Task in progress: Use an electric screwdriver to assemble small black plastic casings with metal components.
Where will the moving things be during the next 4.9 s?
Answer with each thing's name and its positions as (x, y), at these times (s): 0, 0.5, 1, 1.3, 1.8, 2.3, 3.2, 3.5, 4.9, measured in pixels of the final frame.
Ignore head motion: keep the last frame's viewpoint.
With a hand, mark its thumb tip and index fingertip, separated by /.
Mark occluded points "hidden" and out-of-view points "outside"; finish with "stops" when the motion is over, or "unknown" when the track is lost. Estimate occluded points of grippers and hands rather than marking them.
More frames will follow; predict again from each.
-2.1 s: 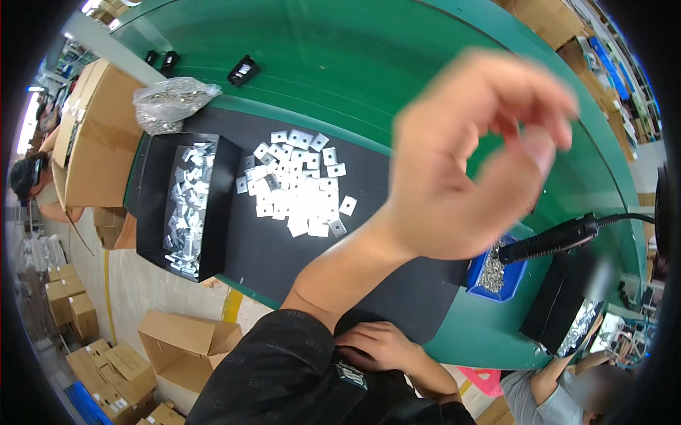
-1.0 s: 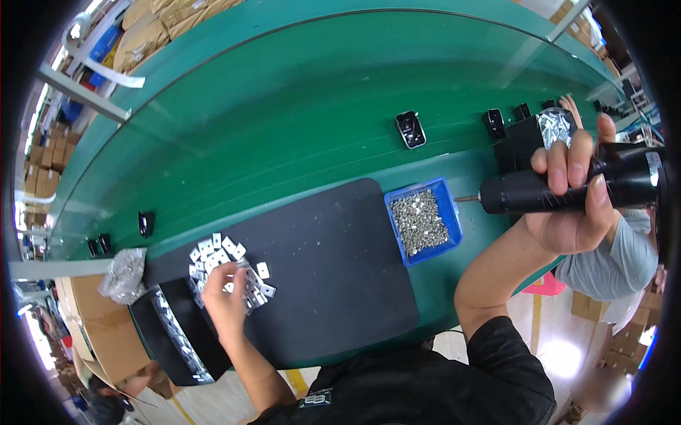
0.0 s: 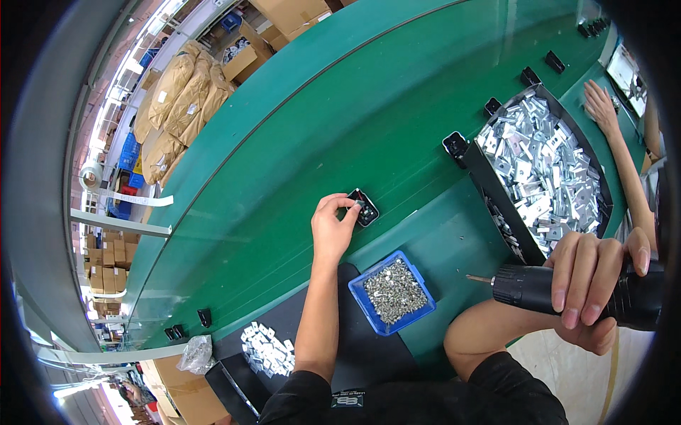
black electric screwdriver: (583, 293) (609, 280) (593, 303) (563, 369) outside outside (414, 383) (378, 393) (195, 367)
small silver screw: hidden hidden hidden hidden hidden hidden hidden (360, 312) (351, 282)
left hand: (356, 207)/(351, 203) (350, 211)/(346, 209) (350, 204)/(340, 197) (354, 204)/(345, 202) (369, 256)/(366, 256) (409, 296)/(407, 287) (406, 295)/(407, 286) (354, 310)/(361, 305) (337, 268)/(352, 289)
right hand: (589, 345)/(642, 253) (578, 341)/(635, 260) (565, 356)/(631, 275) (552, 372)/(626, 293) (525, 409)/(605, 356) (504, 413)/(588, 358) (470, 406)/(536, 362) outside/(433, 420) (335, 398)/(314, 278)

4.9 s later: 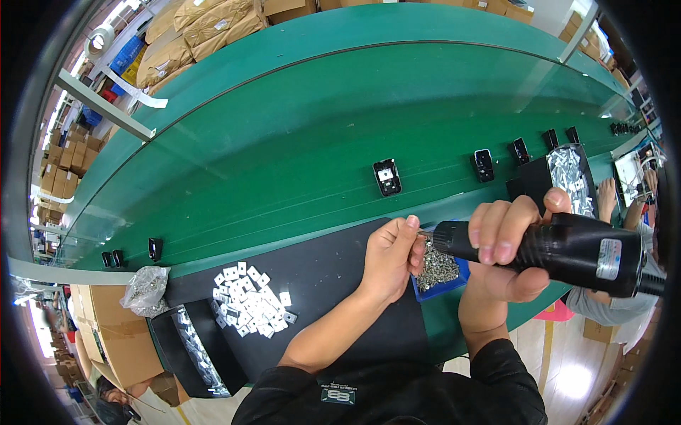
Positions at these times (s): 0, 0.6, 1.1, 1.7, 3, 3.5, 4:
black electric screwdriver: (539, 249) (534, 275) (532, 261) (566, 247) (576, 286) (572, 286) (565, 300)
black plastic casing: (387, 177) (387, 177) (387, 177) (387, 177) (413, 249) (416, 250) (416, 257)
small metal plate with hole: (386, 174) (386, 174) (386, 174) (386, 174) (413, 241) (415, 244) (417, 249)
small silver screw: (418, 232) hidden hidden (449, 246) (471, 259) (459, 257) hidden
left hand: (408, 214)/(415, 240) (410, 216)/(416, 242) (411, 222)/(430, 242) (429, 240)/(449, 222) (428, 280)/(431, 215) (426, 279)/(432, 218) (427, 285)/(436, 223)
right hand: (544, 301)/(551, 181) (527, 353)/(582, 231) (540, 318)/(560, 192) (592, 288)/(599, 184) (557, 321)/(596, 250) (551, 321)/(593, 254) (527, 336)/(567, 293)

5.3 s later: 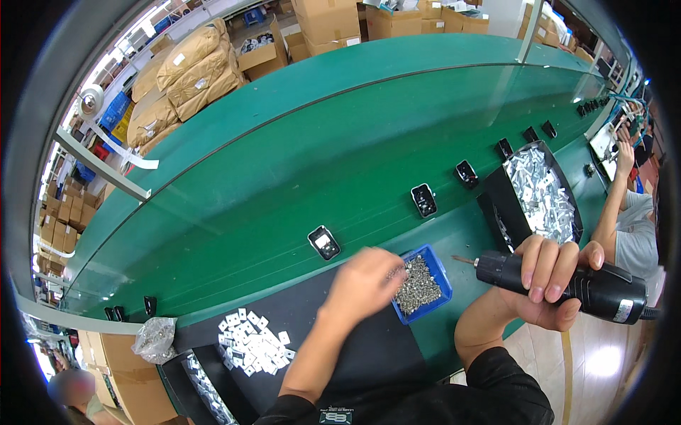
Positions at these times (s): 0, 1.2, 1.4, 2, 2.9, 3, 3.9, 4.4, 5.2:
black electric screwdriver: (561, 283) (567, 305) (566, 311) (551, 364) (528, 349) (528, 343) (520, 345) (509, 342) (520, 353)
left hand: (398, 277)/(395, 262) (435, 293)/(436, 286) (434, 290)/(438, 284) (433, 314)/(432, 314) (432, 309)/(432, 306) (432, 302)/(433, 304) (423, 289)/(428, 308) (404, 288)/(415, 313) (410, 306)/(412, 308)
right hand: (571, 319)/(599, 257) (593, 327)/(610, 276) (591, 338)/(610, 285) (563, 403)/(591, 366) (540, 391)/(582, 333) (540, 381)/(580, 323) (529, 381)/(569, 323) (518, 380)/(552, 324) (523, 391)/(561, 335)

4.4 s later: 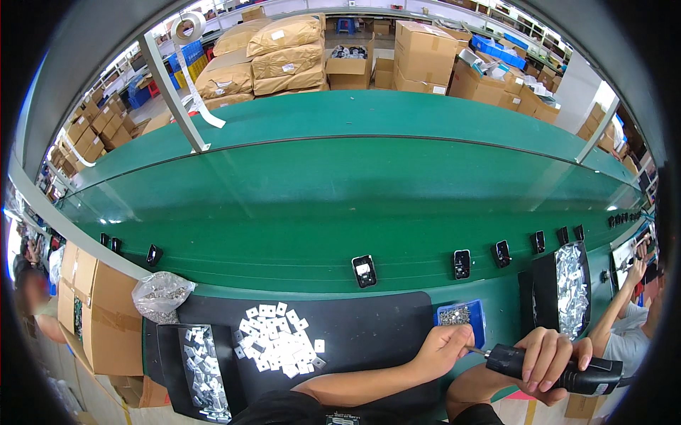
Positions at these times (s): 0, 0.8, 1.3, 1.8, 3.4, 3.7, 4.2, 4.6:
black electric screwdriver: (554, 369) (558, 379) (564, 370) (565, 375) (570, 370) (579, 365) (589, 364) (593, 359)
small metal plate with hole: hidden hidden hidden hidden hidden (402, 285) (426, 261) (423, 260)
small silver screw: hidden hidden (487, 342) (481, 358) (499, 362) (518, 353) (541, 348) (551, 342)
left hand: (469, 328)/(465, 352) (473, 343)/(468, 347) (475, 342)/(489, 338) (472, 356)/(480, 352) (300, 329)/(295, 328) (396, 289)/(393, 285) (424, 264)/(419, 259) (419, 260)/(417, 246)
right hand: (556, 395)/(582, 358) (555, 405)/(584, 367) (569, 393)/(595, 356) (571, 397)/(596, 361) (586, 395)/(603, 364) (587, 390)/(607, 357) stops

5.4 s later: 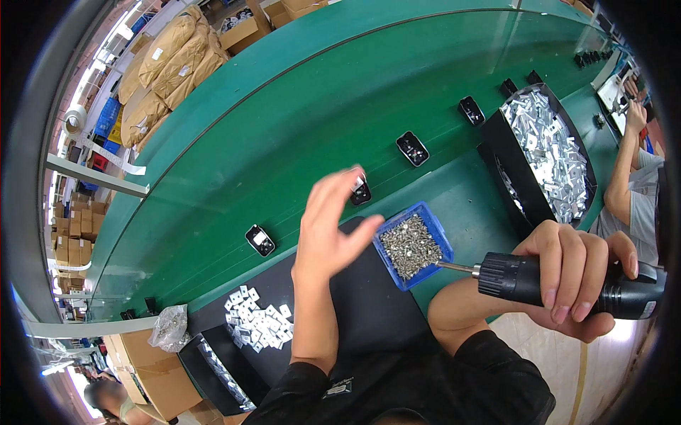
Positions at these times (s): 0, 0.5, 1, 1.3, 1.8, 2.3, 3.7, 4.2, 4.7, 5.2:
black electric screwdriver: (569, 285) (566, 282) (543, 268) (532, 264) (516, 265) (498, 282) hidden (566, 273) (573, 272) (570, 268)
black plastic casing: (360, 188) (357, 186) (402, 218) (399, 225) (398, 231) (391, 235) (301, 209) stops
small metal plate with hole: (359, 182) (355, 183) (395, 210) (391, 216) (388, 222) (381, 226) (302, 207) stops
small metal plate with hole: hidden hidden hidden hidden hidden hidden (302, 308) (358, 208) (376, 169) (371, 168)
small silver screw: (439, 263) (430, 258) (396, 228) (387, 223) (374, 226) (359, 229) hidden hidden hidden hidden
left hand: (379, 224)/(360, 175) (365, 208)/(341, 163) (399, 243)/(391, 183) (402, 251)/(393, 189) (403, 256)/(393, 194) (395, 258)/(386, 197) (300, 312)/(290, 310) (354, 215)/(349, 211) (374, 168)/(369, 166) (365, 164)/(357, 143)
right hand: (601, 335)/(635, 262) (598, 332)/(632, 250) (574, 323)/(611, 233) (553, 325)/(595, 217) (524, 316)/(568, 232) (457, 334)/(532, 252) unknown

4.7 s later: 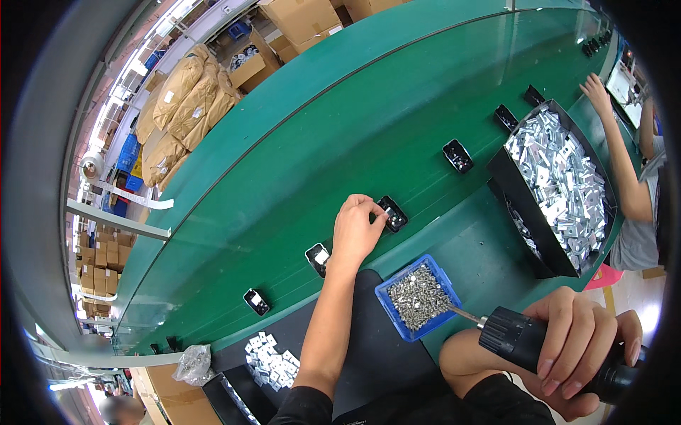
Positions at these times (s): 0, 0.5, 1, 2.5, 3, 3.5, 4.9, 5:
black electric screwdriver: (561, 354) (555, 354) (561, 360) (552, 373) (549, 384) (493, 403) (469, 412) (467, 412)
small silver screw: hidden hidden hidden hidden hidden (413, 291) (395, 318) (396, 318)
left hand: (382, 216)/(377, 213) (372, 214)/(363, 193) (429, 309)/(430, 296) (434, 298)/(434, 295) (440, 305)/(439, 296) (409, 302)/(412, 286) (391, 318)/(387, 311) (391, 318)/(388, 312)

